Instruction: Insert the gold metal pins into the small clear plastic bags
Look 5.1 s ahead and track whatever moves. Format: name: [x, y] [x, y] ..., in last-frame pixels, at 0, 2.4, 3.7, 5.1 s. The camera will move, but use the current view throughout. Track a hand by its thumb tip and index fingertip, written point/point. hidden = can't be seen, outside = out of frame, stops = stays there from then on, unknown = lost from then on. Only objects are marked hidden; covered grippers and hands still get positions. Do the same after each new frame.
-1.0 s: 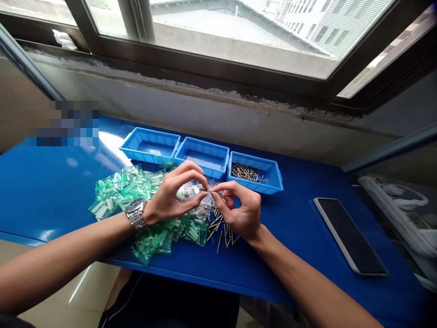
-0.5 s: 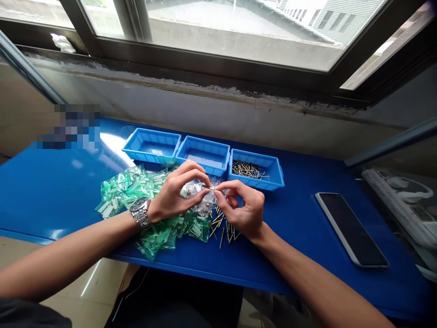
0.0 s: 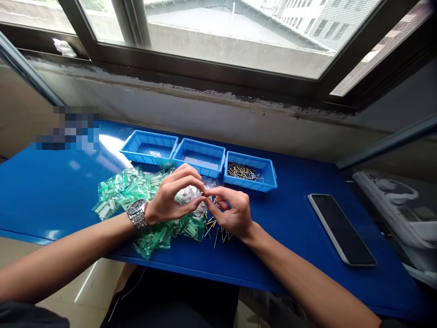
gold metal pin: hidden [235, 235] [211, 183] [214, 183]
right hand: [205, 199]/[203, 195] [242, 231]/[244, 232] [214, 188]/[216, 186] [218, 187]/[218, 187]

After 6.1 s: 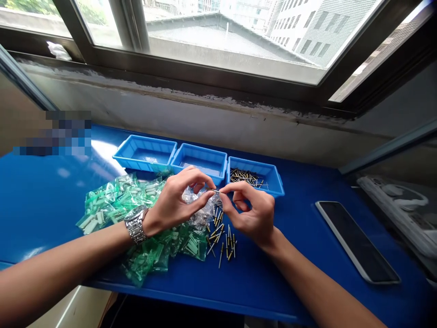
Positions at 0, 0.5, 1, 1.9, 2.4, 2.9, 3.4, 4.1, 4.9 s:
gold metal pin: hidden hidden hidden hidden [223, 219] [219, 200] stops
left hand: [216, 193]/[214, 191] [216, 196]/[215, 194] [214, 193]/[210, 193] [210, 191]/[206, 208] [212, 193]/[212, 203] [216, 200]/[216, 198] stops
right hand: [222, 195]/[221, 196] [218, 200]/[218, 199] [256, 175]/[257, 176] [234, 235]/[234, 233] [233, 223]/[233, 223] [222, 204]/[225, 203] [222, 203]/[225, 201] [217, 205]/[218, 204] [216, 204]/[215, 201]

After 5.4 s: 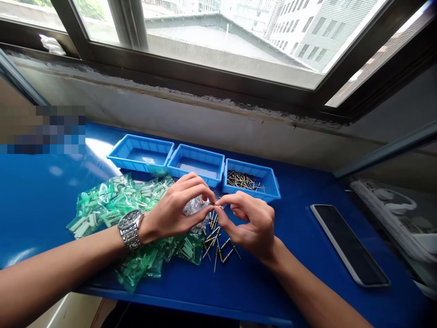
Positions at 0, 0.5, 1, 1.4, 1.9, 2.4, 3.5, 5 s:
gold metal pin: [235, 250] [235, 250] [235, 250] [235, 250] [235, 250] [235, 240] [218, 209] [216, 205]
left hand: [213, 205]/[214, 203] [213, 204]/[213, 202] [213, 205]/[214, 204] [213, 203]/[215, 198] [212, 201]/[203, 205] [208, 196]/[208, 208] [214, 210]/[219, 205] [213, 205]/[216, 203]
right hand: [217, 207]/[218, 206] [215, 207]/[215, 205] [219, 207]/[219, 207] [220, 205]/[218, 204] [240, 202]/[247, 209] [246, 244]/[251, 252] [220, 211]/[220, 209] [219, 207]/[218, 208]

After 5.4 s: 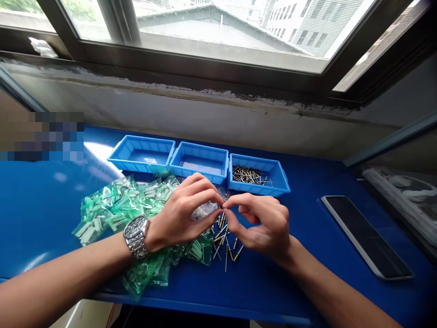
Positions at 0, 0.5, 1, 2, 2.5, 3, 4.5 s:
gold metal pin: [236, 242] [236, 242] [236, 242] [236, 242] [239, 242] [227, 213] [226, 205]
left hand: [222, 208]/[223, 207] [220, 204]/[225, 203] [221, 206]/[225, 205] [216, 199]/[223, 198] [216, 199]/[223, 202] [219, 210]/[228, 200] [221, 204]/[224, 203]
right hand: [227, 208]/[226, 208] [225, 208]/[222, 205] [228, 208]/[228, 207] [245, 201]/[248, 203] [243, 240]/[245, 240] [232, 215]/[234, 213] [226, 208]/[225, 208]

